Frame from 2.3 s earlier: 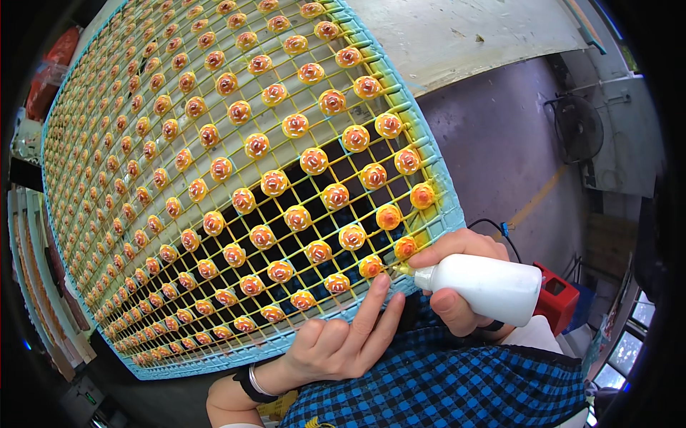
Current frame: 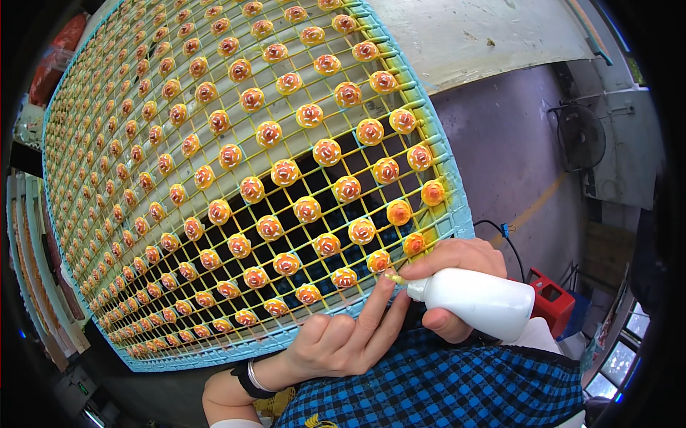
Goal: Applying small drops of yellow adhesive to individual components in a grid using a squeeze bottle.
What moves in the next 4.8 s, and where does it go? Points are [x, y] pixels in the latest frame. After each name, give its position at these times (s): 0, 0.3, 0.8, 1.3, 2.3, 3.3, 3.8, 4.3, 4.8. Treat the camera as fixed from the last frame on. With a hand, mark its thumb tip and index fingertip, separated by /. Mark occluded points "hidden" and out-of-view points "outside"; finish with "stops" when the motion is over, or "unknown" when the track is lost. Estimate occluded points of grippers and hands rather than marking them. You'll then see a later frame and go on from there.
white squeeze bottle with yellow nozzle: [474, 301] [477, 300] [474, 297] [485, 294] [480, 298] [490, 293] [488, 291] [487, 290] [506, 255]
right hand: [412, 326]/[419, 271] [419, 328]/[421, 269] [414, 321]/[421, 264] [434, 321]/[427, 267] [421, 326]/[427, 269] [434, 316]/[432, 267] [434, 317]/[431, 267] [429, 311]/[431, 262] [456, 274]/[444, 223]

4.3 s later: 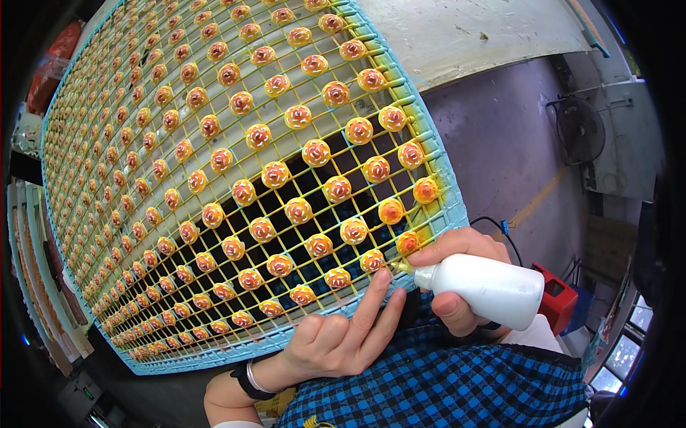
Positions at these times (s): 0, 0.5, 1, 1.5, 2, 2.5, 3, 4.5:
white squeeze bottle with yellow nozzle: [482, 289] [501, 253] [490, 249] [501, 249] [496, 253] [494, 256] [501, 250] [505, 231]
right hand: [423, 312]/[425, 261] [449, 274]/[437, 221] [429, 261]/[428, 217] [449, 267]/[439, 224] [437, 269]/[437, 223] [433, 274]/[434, 228] [448, 264]/[442, 222] [452, 238]/[445, 206]

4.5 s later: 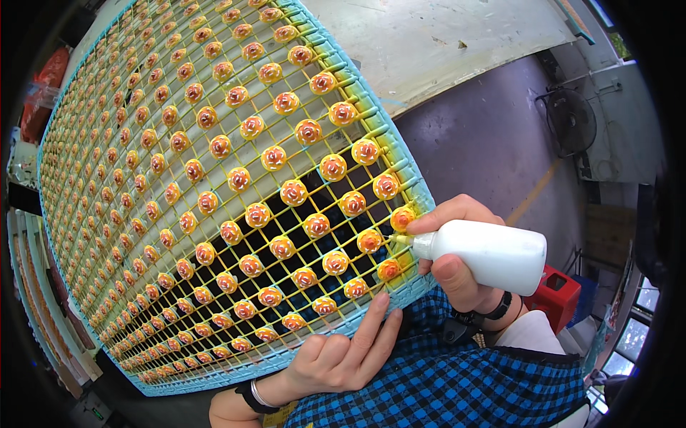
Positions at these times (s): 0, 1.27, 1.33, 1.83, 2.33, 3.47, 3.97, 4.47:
white squeeze bottle with yellow nozzle: [483, 255] [470, 261] [470, 262] [476, 258] [474, 262] [485, 259] stops
right hand: [428, 267]/[424, 233] [404, 275]/[409, 238] [405, 275]/[409, 238] [414, 268]/[416, 235] [414, 278]/[414, 241] [430, 271]/[424, 236] [426, 274]/[420, 238] [422, 278]/[418, 243]

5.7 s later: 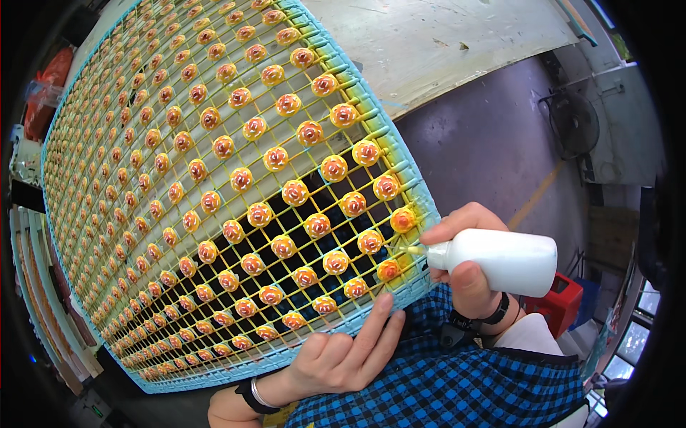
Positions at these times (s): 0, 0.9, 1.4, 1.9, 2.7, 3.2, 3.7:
white squeeze bottle with yellow nozzle: [497, 261] [481, 290] [487, 292] [480, 294] [487, 294] [496, 286] [496, 284]
left hand: [380, 331]/[398, 312] [393, 319]/[410, 294] stops
right hand: [442, 272]/[434, 245] [426, 312]/[428, 273] [436, 320]/[432, 279] [425, 323]/[428, 278] [435, 320]/[434, 278] [452, 304]/[442, 270] [448, 301]/[440, 264]

